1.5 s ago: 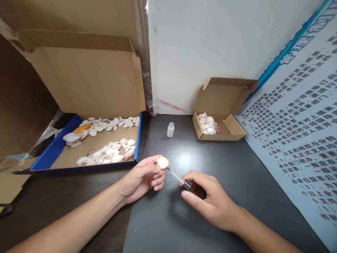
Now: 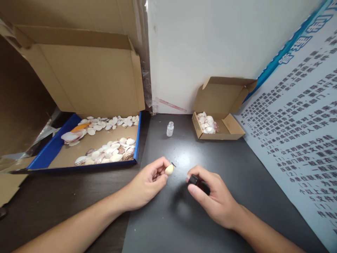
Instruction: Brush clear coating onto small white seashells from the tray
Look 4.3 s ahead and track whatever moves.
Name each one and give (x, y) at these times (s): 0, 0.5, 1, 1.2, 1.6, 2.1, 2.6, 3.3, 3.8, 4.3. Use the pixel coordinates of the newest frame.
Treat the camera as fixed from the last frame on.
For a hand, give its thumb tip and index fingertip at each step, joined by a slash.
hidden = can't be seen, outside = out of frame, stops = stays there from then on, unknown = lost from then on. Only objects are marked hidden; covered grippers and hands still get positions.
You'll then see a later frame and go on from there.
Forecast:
black bottle cap with applicator brush: (190, 179) (190, 179) (188, 186) (190, 184) (186, 185) (187, 182) (187, 182) (189, 183) stops
right hand: (186, 186)/(190, 190) (186, 187)/(192, 191) (186, 194)/(191, 195) (186, 192)/(192, 194) (183, 194)/(187, 192) (183, 193)/(188, 194) (184, 192)/(189, 193) (184, 191)/(194, 197) (183, 197)/(193, 201) (183, 194)/(192, 198)

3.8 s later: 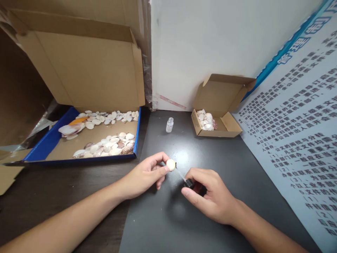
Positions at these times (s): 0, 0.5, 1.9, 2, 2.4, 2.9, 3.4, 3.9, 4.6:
small white seashell: (171, 164) (170, 162) (165, 163) stops
black bottle cap with applicator brush: (186, 181) (187, 179) (184, 183) (185, 178) (185, 181) (182, 182) (182, 187) (183, 181) (184, 184)
left hand: (176, 165)/(169, 169) (174, 165)/(169, 167) (165, 166)/(162, 169) (165, 166)/(162, 168) (164, 168)/(162, 169) (165, 167)/(163, 168) (167, 164)/(163, 167) (165, 168)/(162, 170) (165, 169)/(162, 169)
right hand: (181, 189)/(192, 193) (182, 187)/(190, 191) (180, 192)/(183, 192) (181, 185)/(189, 191) (180, 188)/(190, 193) (178, 191)/(186, 195) (179, 198)/(185, 198) (179, 192)/(191, 197) (180, 195)/(191, 199)

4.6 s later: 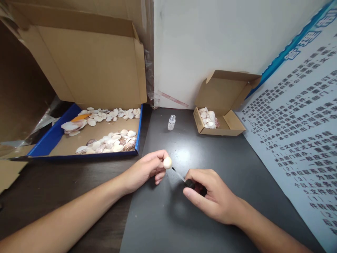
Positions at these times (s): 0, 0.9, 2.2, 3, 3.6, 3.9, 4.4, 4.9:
black bottle cap with applicator brush: (186, 181) (189, 175) (187, 178) (188, 176) (188, 178) (186, 181) (184, 178) (185, 164)
left hand: (167, 165)/(164, 165) (177, 164)/(169, 169) (178, 165)/(170, 168) (172, 169)/(168, 171) (169, 169)/(166, 172) (169, 168)/(164, 170) (168, 169)/(165, 171) (176, 169)/(169, 169)
right hand: (182, 192)/(193, 196) (184, 183)/(193, 189) (185, 182)/(192, 190) (186, 181)/(195, 189) (187, 182)/(192, 190) (184, 181)/(197, 193) (182, 184)/(192, 193) (183, 173)/(183, 173)

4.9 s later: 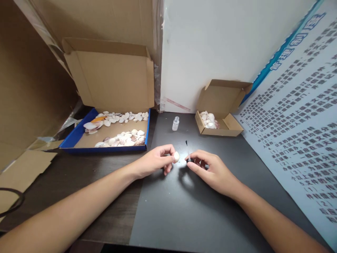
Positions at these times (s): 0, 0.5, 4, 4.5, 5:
black bottle cap with applicator brush: (189, 157) (191, 155) (194, 144) stops
left hand: (181, 159)/(174, 160) (181, 160)/(175, 158) (176, 151)/(171, 149) (177, 151)/(172, 151) (176, 154)/(174, 150)
right hand: (187, 163)/(187, 165) (191, 157)/(189, 155) unknown

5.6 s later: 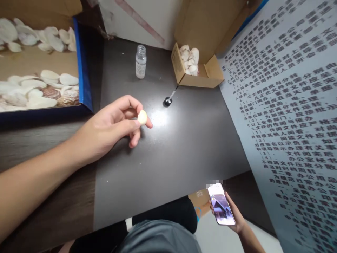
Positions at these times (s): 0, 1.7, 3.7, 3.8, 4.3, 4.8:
small white seashell: (142, 117) (140, 120) (135, 119) (134, 116) (133, 115) (133, 110)
black bottle cap with applicator brush: (169, 99) (169, 99) (169, 99) (169, 99) (170, 100) (163, 110)
left hand: (144, 124)/(141, 117) (146, 124)/(138, 126) (141, 119)/(135, 124) (139, 117)/(133, 121) (139, 115)/(133, 119) (138, 110)/(135, 117)

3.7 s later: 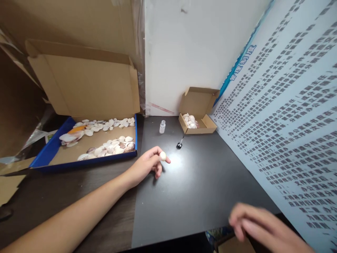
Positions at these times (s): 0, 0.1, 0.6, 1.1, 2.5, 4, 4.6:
black bottle cap with applicator brush: (180, 143) (180, 143) (181, 143) (178, 149) (182, 151) (180, 150) (181, 146)
right hand: (234, 215)/(233, 227) (211, 176)/(212, 185) (180, 146)/(179, 145) (179, 154)/(171, 149) (181, 154)/(180, 153) (180, 154)/(181, 151) (180, 150)/(182, 148)

